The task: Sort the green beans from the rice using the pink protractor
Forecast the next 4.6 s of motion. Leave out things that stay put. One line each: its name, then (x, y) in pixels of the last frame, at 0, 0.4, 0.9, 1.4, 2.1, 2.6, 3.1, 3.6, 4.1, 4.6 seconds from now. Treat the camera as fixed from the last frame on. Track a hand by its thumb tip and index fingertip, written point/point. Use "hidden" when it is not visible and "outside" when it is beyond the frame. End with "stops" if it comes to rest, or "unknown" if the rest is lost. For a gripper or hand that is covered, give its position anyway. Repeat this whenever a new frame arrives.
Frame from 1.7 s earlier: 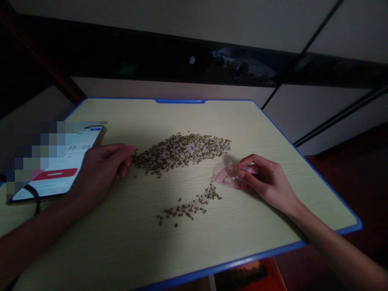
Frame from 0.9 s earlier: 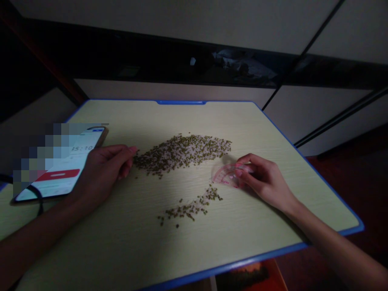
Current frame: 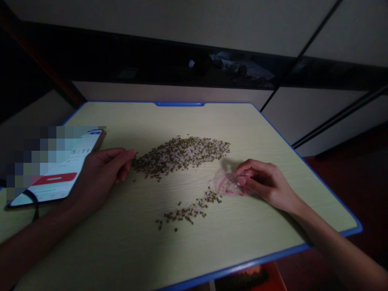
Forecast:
pink transparent protractor: (233, 184) (233, 189) (234, 190) (233, 187) (231, 185) (231, 188) (230, 188) (231, 193) (230, 190) (229, 184)
right hand: (237, 179)/(237, 180) (238, 183)/(237, 183) (239, 183)/(239, 184) (238, 182)/(239, 184) (236, 179)/(236, 180) (236, 183)/(236, 183) (235, 183)/(234, 183) (235, 188)/(234, 188) (235, 186)/(238, 186) (234, 180)/(237, 182)

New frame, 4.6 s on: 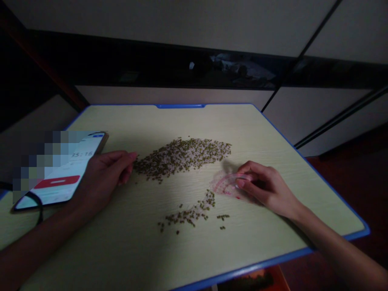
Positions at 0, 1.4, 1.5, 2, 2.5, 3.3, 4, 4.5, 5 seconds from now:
pink transparent protractor: (230, 186) (227, 184) (226, 185) (224, 183) (226, 186) (241, 195) (240, 196) (237, 191) (238, 195)
right hand: (236, 182)/(238, 183) (232, 180)/(234, 181) (231, 181)/(233, 182) (229, 179)/(231, 180) (228, 183)/(226, 181) (245, 191)/(244, 190) (243, 191)/(243, 191) (241, 186)/(242, 187) (241, 191)/(240, 190)

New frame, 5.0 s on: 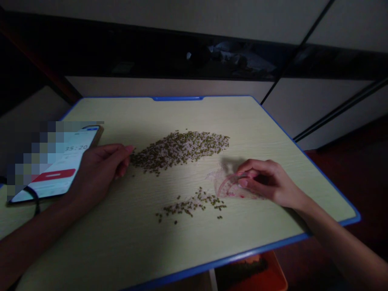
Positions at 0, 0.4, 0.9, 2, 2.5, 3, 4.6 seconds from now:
pink transparent protractor: (235, 187) (235, 190) (231, 189) (237, 197) (237, 193) (235, 190) (234, 190)
right hand: (238, 183)/(237, 182) (238, 186)/(236, 184) (236, 185)/(233, 184) (238, 190)/(235, 190) (239, 189)/(239, 189) (238, 186)/(239, 186) (238, 184)/(235, 183)

